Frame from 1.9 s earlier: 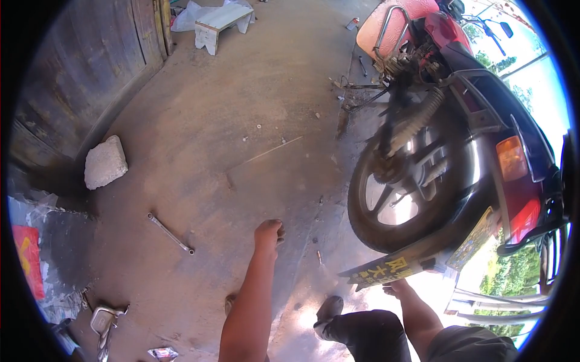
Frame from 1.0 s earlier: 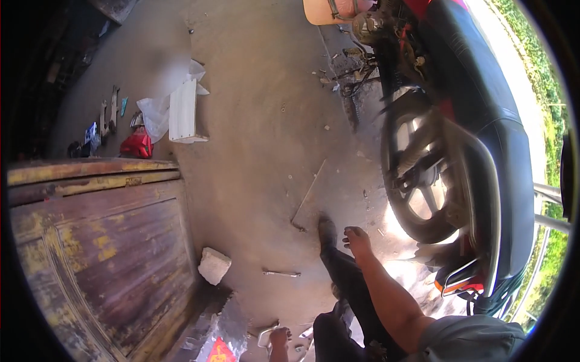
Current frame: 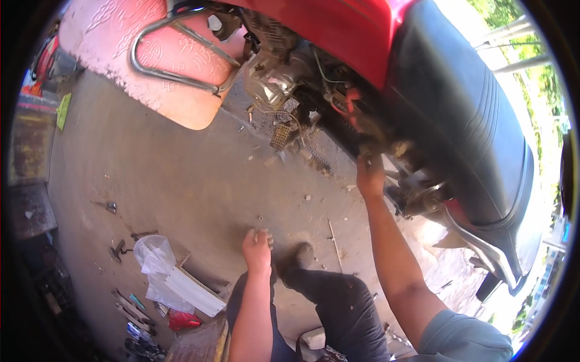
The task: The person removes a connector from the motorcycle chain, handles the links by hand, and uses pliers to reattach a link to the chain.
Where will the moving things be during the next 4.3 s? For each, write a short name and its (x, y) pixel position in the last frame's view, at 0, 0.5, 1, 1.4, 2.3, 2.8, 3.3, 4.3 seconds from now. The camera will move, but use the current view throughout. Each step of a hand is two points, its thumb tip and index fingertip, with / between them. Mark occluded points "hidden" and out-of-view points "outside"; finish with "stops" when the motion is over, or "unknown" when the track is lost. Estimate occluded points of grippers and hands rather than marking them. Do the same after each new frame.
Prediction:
dark metal motorcycle drive chain: (317, 161) (317, 161) (343, 119) (348, 118) (354, 126) (358, 125) (361, 127) (363, 126)
left hand: (264, 227)/(267, 230) (256, 100)/(259, 100) (292, 121)/(290, 119) (243, 111)/(237, 101) (253, 103)/(245, 102) (248, 107)/(241, 100) (251, 107)/(244, 104) (250, 106)/(245, 96)
right hand: (362, 158)/(371, 147) (354, 141)/(361, 131) (356, 135)/(364, 126) (361, 143)/(368, 138) (380, 162)/(389, 162) (381, 162)/(388, 164) (385, 161)/(393, 164) (391, 167)/(398, 170)

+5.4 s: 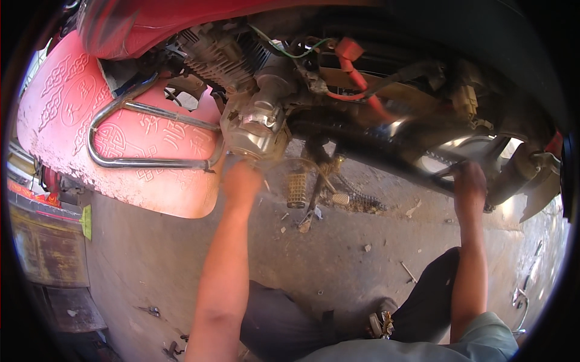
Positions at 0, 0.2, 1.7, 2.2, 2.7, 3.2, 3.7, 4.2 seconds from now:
dark metal motorcycle drive chain: (394, 140) (388, 140) (388, 142) (477, 154) (487, 165) (492, 177) (492, 175) (503, 181)
left hand: (254, 168)/(249, 162) (256, 172)/(250, 171) (444, 161)/(452, 146) (455, 157)/(459, 142) (483, 167)/(488, 149) (473, 177)/(481, 167) (457, 168)/(459, 157) (467, 168)/(467, 161)
right hand: (456, 170)/(464, 169) (463, 167)/(468, 166) (466, 216)/(465, 208) (486, 162)/(478, 147) (486, 164)/(481, 154) (500, 187)/(501, 179) (510, 189)/(512, 181) (526, 195)/(528, 190)

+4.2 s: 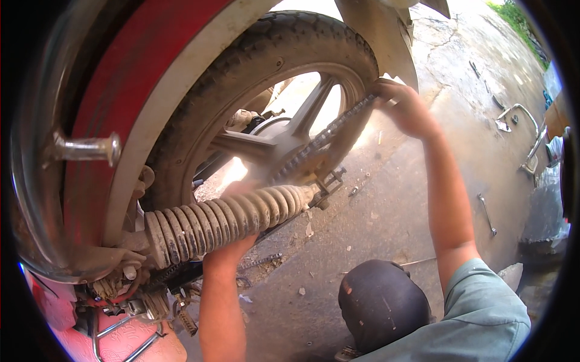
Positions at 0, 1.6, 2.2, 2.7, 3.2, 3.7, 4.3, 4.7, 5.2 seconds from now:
dark metal motorcycle drive chain: (313, 147) (299, 149) (219, 209) (225, 208) (225, 202) (223, 207) (215, 209) (222, 206) (212, 220)
left hand: (252, 200)/(245, 195) (250, 283)/(250, 271) (277, 312)/(276, 310) (245, 262)/(246, 262) (270, 256)/(264, 250) (267, 245)/(262, 238) (256, 238)/(251, 230) (265, 243)/(262, 235) (272, 238)/(266, 232)
right hand: (372, 101)/(372, 92) (330, 173)/(327, 165) (332, 177)/(327, 165) (335, 178)/(328, 164) (325, 185)/(319, 176) (312, 194)/(308, 185) (315, 189)/(315, 184) (325, 179)/(325, 171) (339, 169)/(339, 164)

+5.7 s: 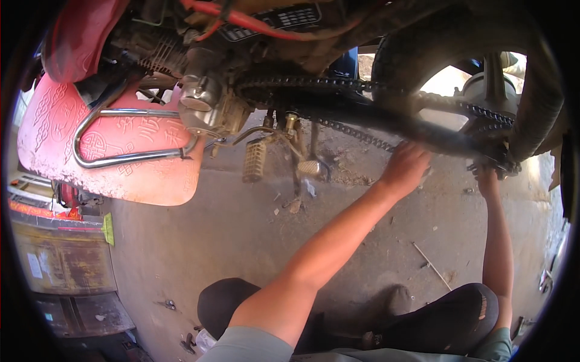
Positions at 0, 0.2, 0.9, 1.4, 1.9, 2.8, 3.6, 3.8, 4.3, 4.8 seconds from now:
dark metal motorcycle drive chain: (362, 87) (374, 88) (409, 82) (401, 85) (388, 86) (397, 85) (402, 93) (401, 96) (417, 98) (402, 93)
left hand: (428, 165)/(428, 157) (429, 154)/(429, 150) (420, 149)/(427, 134) (409, 135)/(414, 128) (418, 137)/(421, 132) (412, 151)/(423, 141) (428, 143)/(430, 135) (429, 136)/(429, 137) (431, 136)/(426, 133) (425, 132)/(424, 131)
right hand: (478, 169)/(478, 163) (466, 159)/(467, 160) (442, 148)/(435, 148) (430, 148)/(430, 144) (434, 148)/(432, 142) (436, 145)/(431, 143) (436, 151)/(436, 137) (484, 172)/(468, 170) (513, 159)/(492, 158) (510, 160)/(487, 156)

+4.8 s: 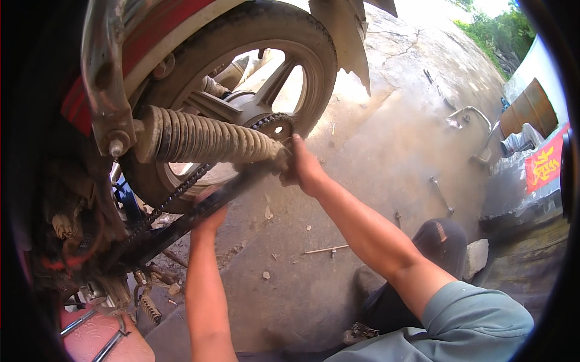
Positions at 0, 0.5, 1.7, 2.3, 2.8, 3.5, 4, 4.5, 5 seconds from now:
dark metal motorcycle drive chain: (188, 184) (189, 174) (181, 185) (174, 201) (172, 205) (172, 203) (175, 193) (173, 191) (170, 184)
left hand: (225, 191)/(225, 190) (227, 188)/(224, 180) (215, 202)/(218, 184) (213, 203)/(213, 177) (219, 206)/(212, 181) (211, 215)/(209, 200) (213, 217)/(212, 203) (212, 211)/(210, 203) (208, 205)/(207, 200)
right hand: (298, 136)/(279, 155) (252, 185)/(248, 181) (222, 202)/(221, 197) (220, 202)/(218, 194) (214, 196)/(213, 191) (214, 208)/(215, 200) (226, 195)/(220, 197) (230, 194)/(228, 195) (223, 195)/(220, 194)

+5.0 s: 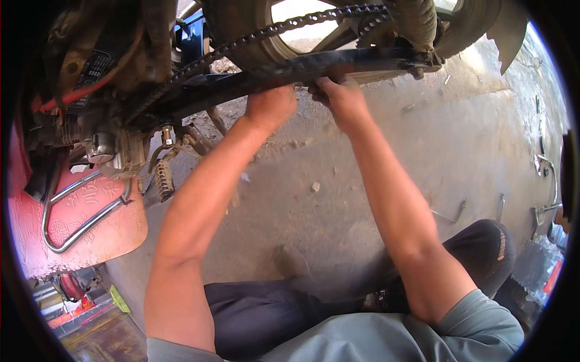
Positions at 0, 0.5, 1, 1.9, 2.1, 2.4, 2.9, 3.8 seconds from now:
dark metal motorcycle drive chain: (258, 35) (251, 40) (240, 53) (253, 51) stops
small metal chain master link: hidden hidden hidden hidden (92, 162) (107, 149) (101, 157) (291, 134)
left hand: (294, 78)/(296, 72) (297, 84)/(295, 75) (297, 79)/(301, 65) (164, 166)/(161, 162) (96, 165)/(91, 159) (107, 159)/(104, 152) (100, 162)/(99, 158) (287, 127)/(284, 137)
right hand: (319, 75)/(314, 73) (339, 72)/(322, 72) (316, 123)/(315, 117) (247, 137)/(252, 122) (236, 145)/(241, 130) (247, 147)/(252, 140) (245, 181)/(245, 173) (298, 130)/(296, 134)

